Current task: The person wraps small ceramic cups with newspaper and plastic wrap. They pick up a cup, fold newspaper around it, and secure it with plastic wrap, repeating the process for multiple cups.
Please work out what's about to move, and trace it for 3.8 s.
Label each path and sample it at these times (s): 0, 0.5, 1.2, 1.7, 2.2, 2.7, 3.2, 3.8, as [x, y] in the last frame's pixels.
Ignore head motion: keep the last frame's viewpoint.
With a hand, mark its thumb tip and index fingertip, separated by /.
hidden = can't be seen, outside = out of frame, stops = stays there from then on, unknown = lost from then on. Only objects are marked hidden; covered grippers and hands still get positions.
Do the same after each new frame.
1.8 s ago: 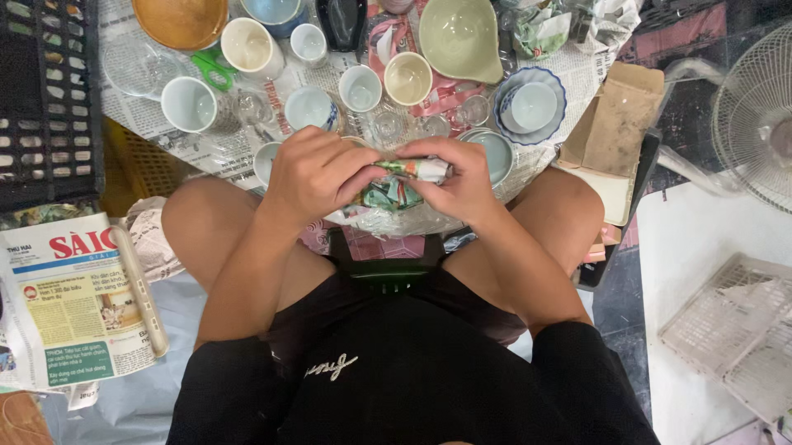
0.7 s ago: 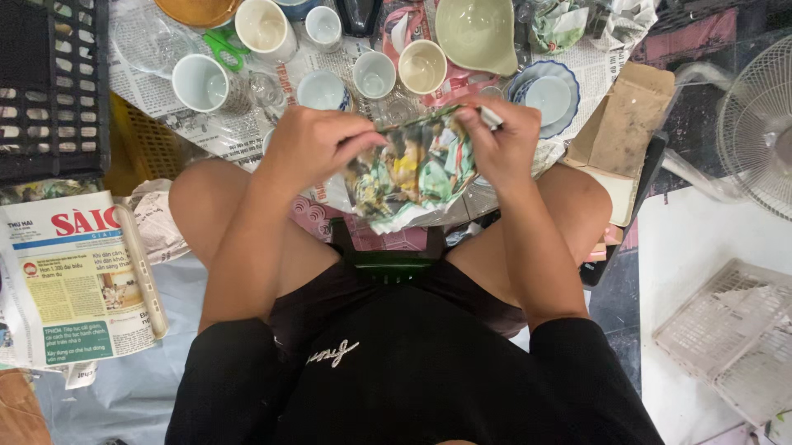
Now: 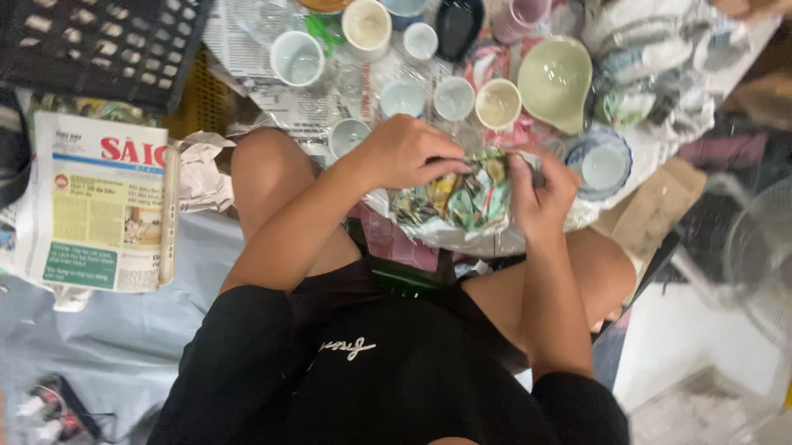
green photo-printed newspaper sheet: [458, 192] [455, 191] [494, 120] [498, 116] [490, 136] [497, 144] [474, 164] [479, 160]
left hand: [461, 169]/[461, 163] [468, 175]/[467, 155] [460, 121]/[446, 116] [470, 127]/[470, 110] [464, 135]/[461, 119] [452, 129]/[462, 115] [426, 130]/[432, 149] [457, 143]/[450, 131]
right hand: [518, 156]/[515, 150] [512, 156]/[507, 142] [536, 168]/[615, 107] [517, 156]/[535, 128] [519, 139]/[528, 127] [522, 152]/[534, 129] [530, 162]/[522, 144] [517, 152]/[580, 101]

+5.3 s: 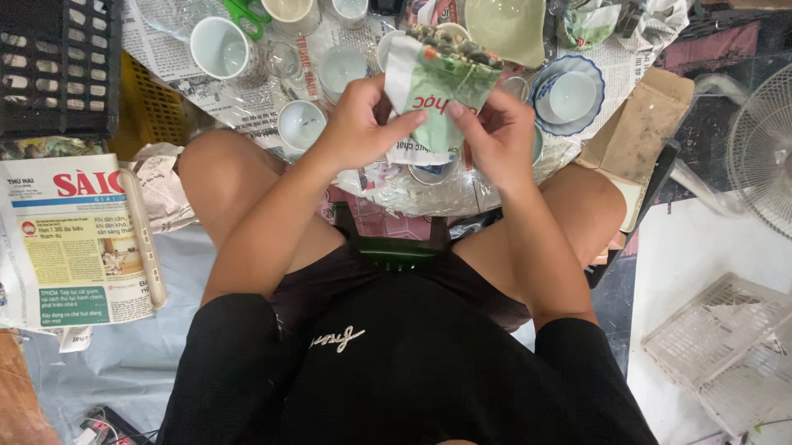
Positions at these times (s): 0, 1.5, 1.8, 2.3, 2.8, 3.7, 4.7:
green photo-printed newspaper sheet: [436, 96] [424, 115] [427, 120] [424, 128] [404, 151] outside hidden
left hand: [422, 118]/[421, 100] [405, 95]/[405, 83] [423, 107]/[423, 90] [423, 112]/[422, 95] [389, 151]/[387, 138] outside outside
right hand: [457, 109]/[454, 103] [443, 120]/[441, 112] [458, 108]/[447, 88] [449, 96]/[454, 102] [438, 110]/[440, 117] [277, 259]/[256, 227] [272, 247]/[250, 215]

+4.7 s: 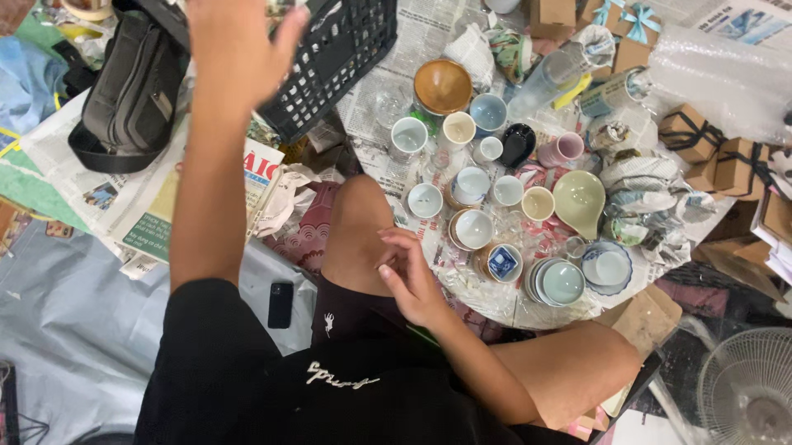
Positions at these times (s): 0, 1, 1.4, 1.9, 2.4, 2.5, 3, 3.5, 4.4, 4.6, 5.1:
newspaper sheet with red and blue masthead: [609, 136] [609, 136] [629, 148] [576, 215] [542, 244] [541, 244] [536, 250] [534, 252] [437, 181] [475, 199] [511, 238]
small clear glass: hidden hidden hidden hidden hidden hidden hidden hidden [564, 229] [602, 196] [562, 177]
left hand: [323, 31]/[300, 9] [524, 219]/[541, 191] [527, 225]/[549, 199] [510, 204]/[521, 204] [499, 234]/[503, 247] [498, 233]/[503, 239] [520, 236]/[525, 231] [505, 224]/[513, 223] [453, 145]/[484, 127] [491, 171]/[488, 170] [515, 202]/[511, 200]
right hand: [383, 270]/[386, 241] [595, 173]/[592, 168] [604, 160]/[603, 156] [566, 241]/[570, 231] [541, 267]/[579, 248] [544, 264]/[573, 244] [524, 254]/[508, 248] [544, 260]/[521, 243] [569, 233]/[565, 216] [578, 204]/[609, 190] [548, 187]/[569, 163]

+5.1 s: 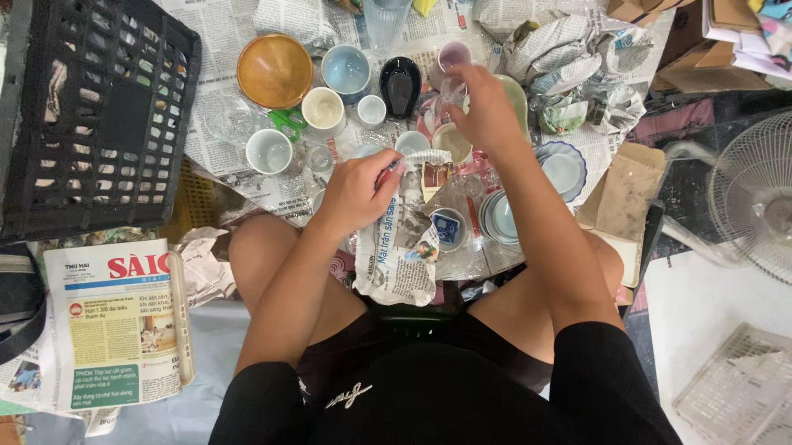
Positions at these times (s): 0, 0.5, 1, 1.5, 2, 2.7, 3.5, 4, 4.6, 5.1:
newspaper sheet with red and blue masthead: [400, 232] [401, 230] [418, 231] [412, 200] [422, 196] [424, 214] [435, 204] [440, 199] [451, 209] [443, 218]
small clear glass: [453, 94] [447, 116] stops
left hand: [402, 169]/[398, 166] [401, 172]/[403, 161] [405, 189]/[414, 176] [378, 166]/[369, 122] [406, 184]/[403, 175] [412, 223]/[415, 211] [414, 184]/[413, 174] [416, 203]/[422, 178] [386, 197]/[401, 207] [374, 205]/[401, 211]
right hand: [447, 110]/[451, 73] [449, 118]/[461, 83] [430, 222]/[439, 184] [446, 217]/[444, 208] [459, 203]/[466, 175] [449, 211]/[474, 152] [449, 196]/[482, 153] [477, 185]/[483, 174] [483, 228]/[485, 208] [504, 218]/[472, 212]

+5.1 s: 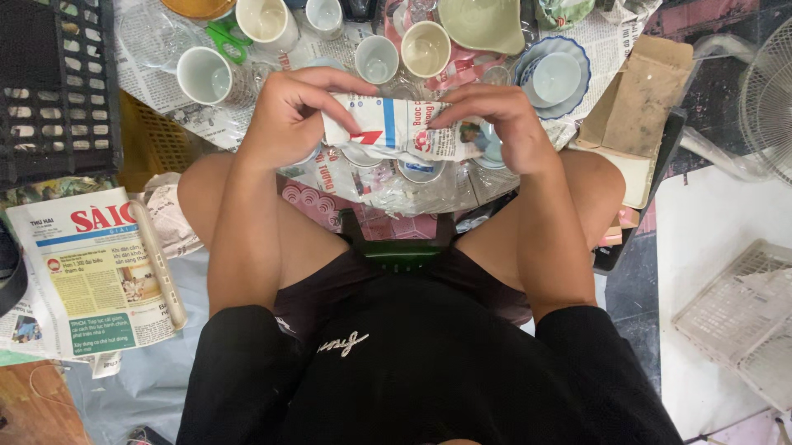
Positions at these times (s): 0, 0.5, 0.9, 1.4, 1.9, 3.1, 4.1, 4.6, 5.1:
newspaper sheet with red and blue masthead: [408, 129] [406, 146] [413, 153] [414, 107] [406, 125] [408, 114] [405, 105] [415, 111] [411, 110]
left hand: [328, 120]/[358, 125] [397, 137]/[397, 120] [406, 146]/[406, 126] [397, 110]/[390, 94] [373, 115]/[400, 120] [382, 116]/[398, 103] [396, 98]/[396, 83] [408, 120]/[402, 112] [402, 124]/[392, 128]
right hand: [479, 121]/[444, 119] [429, 139]/[429, 130] [428, 121]/[439, 91] [419, 118]/[417, 101] [435, 114]/[421, 105] [416, 138]/[410, 92] [423, 92]/[417, 79] [434, 86]/[427, 87] [429, 83]/[422, 87]

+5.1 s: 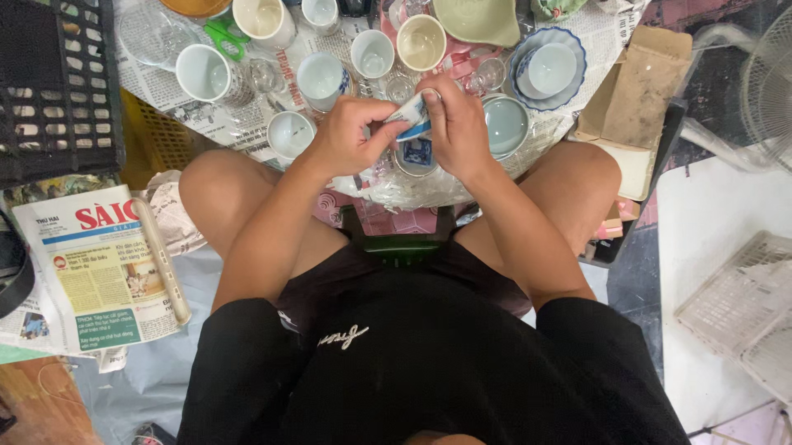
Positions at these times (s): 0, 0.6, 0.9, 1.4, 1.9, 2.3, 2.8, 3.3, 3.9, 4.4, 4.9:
newspaper sheet with red and blue masthead: [412, 117] [155, 92] outside hidden hidden hidden hidden hidden hidden hidden hidden
cup wrapped in bluish-white newspaper: hidden outside outside outside outside outside outside outside outside [381, 84] [390, 132]
left hand: [404, 131]/[394, 135] [161, 115]/[133, 98] outside outside outside [318, 128]/[317, 98] [402, 118]/[392, 68] [422, 129]/[424, 93] [426, 129]/[436, 89] [329, 119]/[366, 25] [353, 126]/[407, 66]
right hand: [428, 91]/[422, 96] [356, 150]/[362, 71] [260, 230]/[229, 168] [241, 257]/[202, 209] [261, 234]/[234, 187] [338, 165]/[330, 106] outside outside outside [426, 119]/[420, 109] [393, 154]/[402, 112]

